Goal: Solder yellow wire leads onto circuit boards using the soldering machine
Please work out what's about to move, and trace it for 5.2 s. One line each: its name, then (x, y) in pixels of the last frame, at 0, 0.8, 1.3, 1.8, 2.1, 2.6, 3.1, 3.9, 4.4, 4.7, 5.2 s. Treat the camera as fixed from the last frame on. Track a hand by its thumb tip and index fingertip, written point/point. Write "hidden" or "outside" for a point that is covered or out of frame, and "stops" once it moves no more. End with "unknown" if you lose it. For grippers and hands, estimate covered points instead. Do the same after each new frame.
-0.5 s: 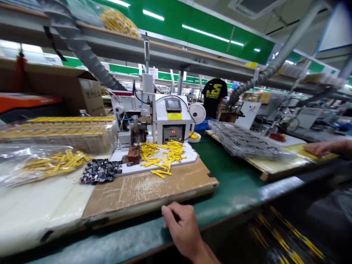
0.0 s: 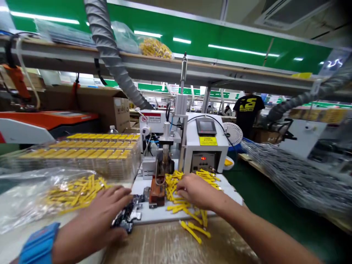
small black circuit board: hidden hidden (141, 183) (161, 188) stops
flat yellow wire lead: hidden hidden (170, 185) (177, 178) (173, 183) stops
left hand: (119, 230)/(132, 206) (122, 225)/(133, 200) (142, 191)/(143, 172) (158, 196)/(161, 179) (157, 198)/(160, 180) (156, 196)/(161, 180) (155, 195)/(162, 174) (157, 195)/(162, 177) stops
right hand: (182, 193)/(180, 198) (172, 191)/(170, 194) (174, 187)/(170, 191) (174, 179)/(170, 183) (174, 182)/(165, 183) (178, 181)/(168, 183) (179, 181)/(168, 182) (177, 182)/(169, 184) stops

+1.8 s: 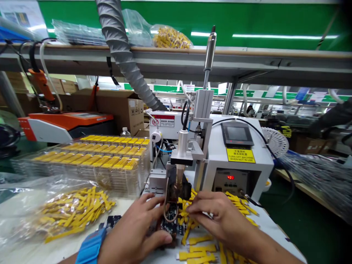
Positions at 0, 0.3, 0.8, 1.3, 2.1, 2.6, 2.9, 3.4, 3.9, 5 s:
flat yellow wire lead: (195, 211) (189, 217) (188, 214) stops
right hand: (192, 213)/(186, 218) (191, 216)/(178, 216) (196, 215)/(182, 214) stops

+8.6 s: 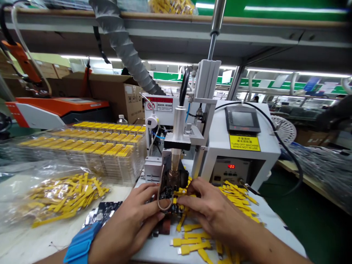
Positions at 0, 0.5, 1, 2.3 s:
left hand: (160, 210)/(179, 205) (160, 209)/(178, 202) (159, 211)/(178, 196) (160, 213)/(170, 193)

